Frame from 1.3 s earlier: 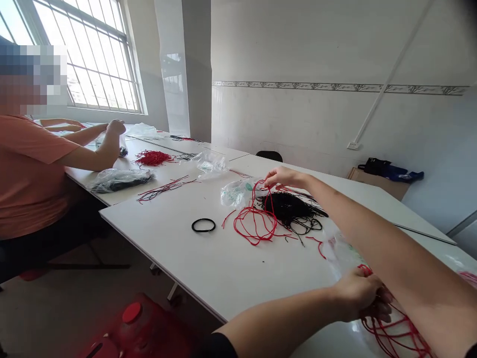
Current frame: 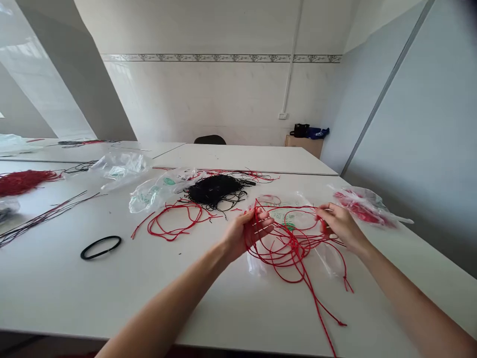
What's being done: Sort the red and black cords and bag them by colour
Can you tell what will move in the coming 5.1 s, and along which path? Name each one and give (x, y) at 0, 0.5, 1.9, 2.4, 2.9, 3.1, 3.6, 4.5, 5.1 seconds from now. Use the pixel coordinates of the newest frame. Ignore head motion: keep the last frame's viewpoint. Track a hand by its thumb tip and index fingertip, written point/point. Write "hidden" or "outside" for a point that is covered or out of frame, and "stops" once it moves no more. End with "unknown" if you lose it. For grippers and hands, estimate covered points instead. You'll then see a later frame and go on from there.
bundle of red cords: (283, 247) (281, 248) (256, 274) (268, 251) (283, 259) (285, 252) (284, 252) (287, 257) (281, 252)
red cord loop: (294, 219) (302, 228) hidden hidden hidden hidden hidden hidden hidden
red cord loop: (174, 222) (174, 222) (169, 205) (222, 213) (288, 224) (289, 216) (283, 219) (288, 217) (285, 228)
left hand: (256, 212)/(261, 213) (268, 215)/(280, 218) (262, 233)/(261, 240) (263, 230)/(267, 230) (259, 226)/(265, 230) (261, 218)/(263, 220) (259, 218)/(260, 222) (266, 223)/(265, 229) (262, 219)/(268, 224)
right hand: (316, 211)/(318, 212) (274, 235)/(271, 236) (163, 174)/(168, 177) unknown

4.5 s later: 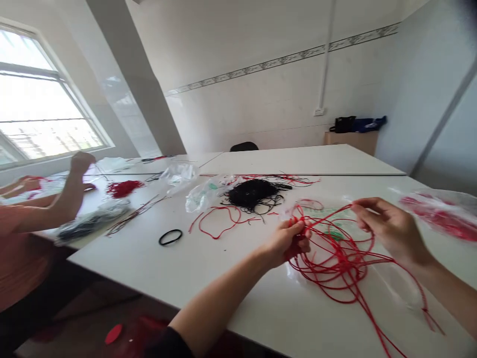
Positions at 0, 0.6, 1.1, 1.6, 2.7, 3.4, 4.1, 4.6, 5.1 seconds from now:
bundle of red cords: (332, 261) (325, 255) (324, 255) (325, 252) hidden (322, 259) (323, 256) (327, 253) (329, 254)
red cord loop: (332, 219) (328, 231) hidden hidden hidden hidden hidden hidden hidden
red cord loop: (217, 222) (217, 222) (217, 222) (217, 222) (212, 226) (379, 162) hidden hidden hidden
left hand: (305, 223)/(305, 230) (302, 220)/(308, 224) (306, 217)/(314, 220) (321, 226)/(327, 228) unknown
right hand: (352, 207)/(352, 207) (348, 215)/(355, 202) (320, 228)/(320, 236) (328, 222)/(323, 223) (214, 238)/(216, 238) unknown

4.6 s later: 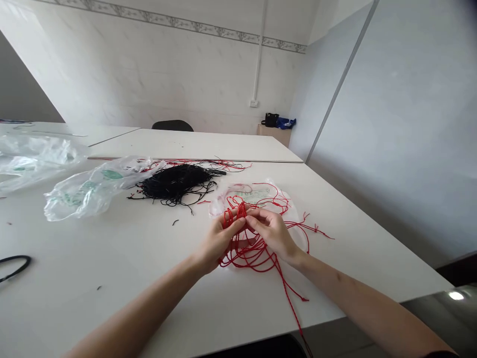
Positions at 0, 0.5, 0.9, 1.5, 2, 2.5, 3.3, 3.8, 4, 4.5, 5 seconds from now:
bundle of red cords: (250, 244) (252, 244) (249, 243) (253, 249) (257, 252) (256, 251) stops
left hand: (247, 218)/(255, 211) (252, 224)/(257, 210) (248, 220)/(254, 212) (254, 230)/(255, 245) (253, 229)/(251, 246) (247, 221)/(242, 238) (244, 230)/(253, 208) (237, 216)/(254, 207) (234, 213)/(254, 207) (231, 210)/(257, 208) (232, 212)/(259, 210)
right hand: (249, 218)/(244, 219) (251, 217)/(245, 219) (248, 223)/(243, 224) (256, 217)/(248, 220) (258, 220)/(259, 230) (257, 223)/(254, 224) (250, 222)/(245, 224) (251, 221)/(246, 223) (251, 221)/(246, 223) (248, 224)/(242, 224) (248, 224)/(245, 227)

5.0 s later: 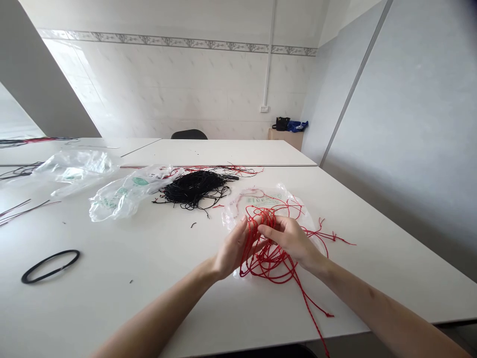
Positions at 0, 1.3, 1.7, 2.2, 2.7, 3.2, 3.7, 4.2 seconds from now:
bundle of red cords: (267, 253) (268, 259) (265, 272) (260, 265) (256, 257) (268, 277) (268, 286) (268, 286)
pile of black cords: (196, 188) (196, 188) (196, 188) (196, 188) (192, 195) (183, 243) (180, 246) (180, 246)
left hand: (246, 214)/(272, 213) (247, 217)/(277, 230) (263, 236)/(269, 245) (254, 242)/(254, 245) (257, 247)/(257, 250) (268, 265)/(269, 260) (265, 272)/(274, 262) (266, 275)/(273, 267)
right hand: (262, 226)/(258, 229) (254, 242)/(254, 239) (259, 253)/(269, 253) (193, 198)/(192, 199) (182, 187)/(180, 185) (156, 240)/(157, 238) (155, 256)/(157, 253) (156, 248)/(157, 250)

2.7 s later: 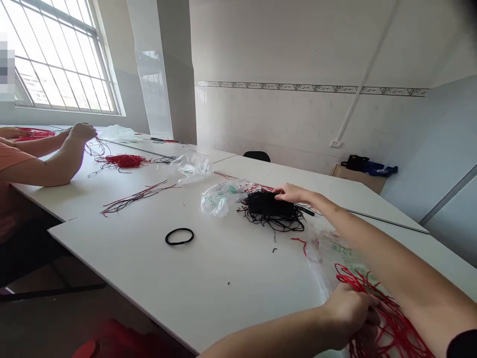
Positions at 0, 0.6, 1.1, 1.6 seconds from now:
bundle of red cords: (382, 323) outside outside outside
pile of black cords: (270, 207) (262, 252) stops
left hand: (380, 309)/(387, 315) (389, 342)/(393, 338) (386, 350)/(401, 344) (389, 357)/(402, 352)
right hand: (275, 199)/(271, 196) (260, 241)/(256, 239) (261, 257)/(260, 254) (263, 250)/(261, 252)

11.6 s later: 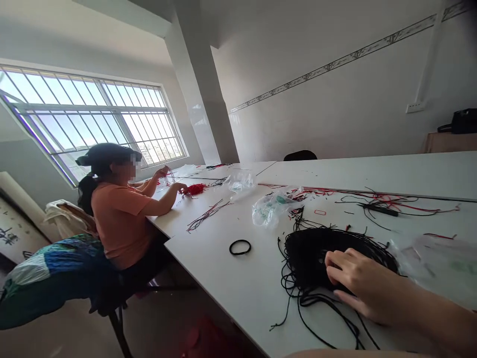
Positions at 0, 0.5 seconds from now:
right hand: (340, 288)/(336, 286) (342, 298)/(339, 273)

